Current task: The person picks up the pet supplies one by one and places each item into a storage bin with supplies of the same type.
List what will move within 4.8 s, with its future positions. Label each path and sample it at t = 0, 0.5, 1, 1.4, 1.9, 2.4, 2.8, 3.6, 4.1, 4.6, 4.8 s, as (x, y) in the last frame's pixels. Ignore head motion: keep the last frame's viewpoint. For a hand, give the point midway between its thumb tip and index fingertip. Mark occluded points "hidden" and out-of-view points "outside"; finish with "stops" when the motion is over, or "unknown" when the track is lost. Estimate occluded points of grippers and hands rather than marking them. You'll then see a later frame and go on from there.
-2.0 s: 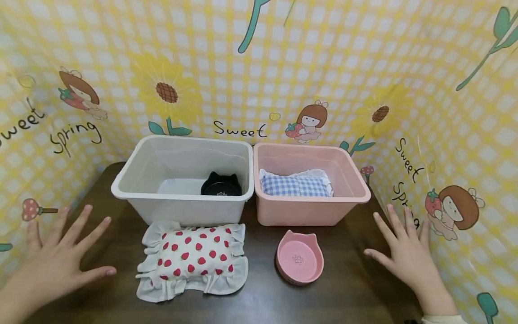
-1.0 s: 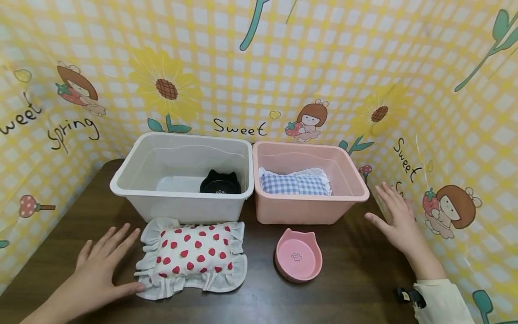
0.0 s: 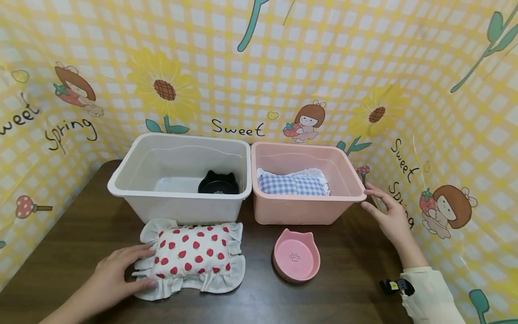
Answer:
strawberry-print ruffled pillow: (192, 253) (192, 254) (193, 255) (197, 259) (202, 259) (209, 257) (215, 250) (226, 210) (238, 189) (253, 172) (259, 168)
left hand: (150, 265) (152, 268) (153, 265) (152, 263) (150, 259) (154, 251) (157, 241) (168, 201) (185, 177) (205, 158) (212, 154)

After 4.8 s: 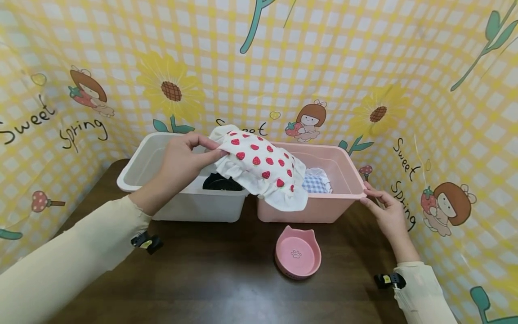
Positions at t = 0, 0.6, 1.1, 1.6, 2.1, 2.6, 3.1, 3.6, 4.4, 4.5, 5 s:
strawberry-print ruffled pillow: (260, 165) (280, 153) (295, 154) (310, 162) (313, 165) (313, 172) (307, 180) (301, 182) stops
left hand: (215, 151) (243, 140) (264, 136) (284, 143) (289, 150) (291, 159) (285, 174) (279, 175) (266, 173) (265, 177) (265, 205)

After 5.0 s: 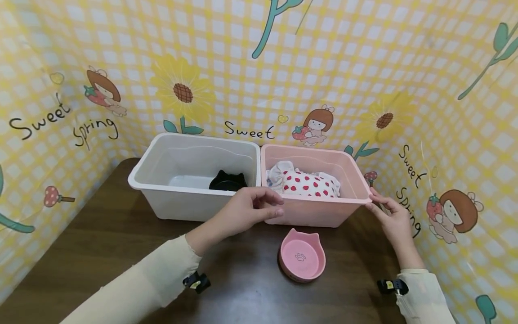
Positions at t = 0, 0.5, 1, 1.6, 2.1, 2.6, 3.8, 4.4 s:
pink cat-ear pet bowl: (302, 256) (302, 256) (302, 256) (302, 256) (301, 255) (296, 256) (266, 248) (251, 226)
left hand: (274, 206) (274, 225) (279, 231) (284, 230) (286, 231) (282, 229) (261, 217) (248, 199)

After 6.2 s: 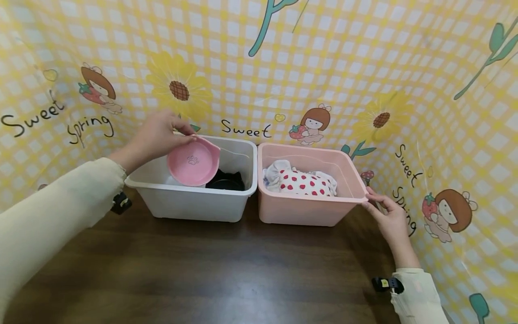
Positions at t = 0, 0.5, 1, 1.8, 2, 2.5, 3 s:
pink cat-ear pet bowl: (193, 162) (188, 168) (186, 175) (183, 179) stops
left hand: (188, 139) (182, 148) (179, 157) (176, 160) (179, 157) (178, 148) (170, 150)

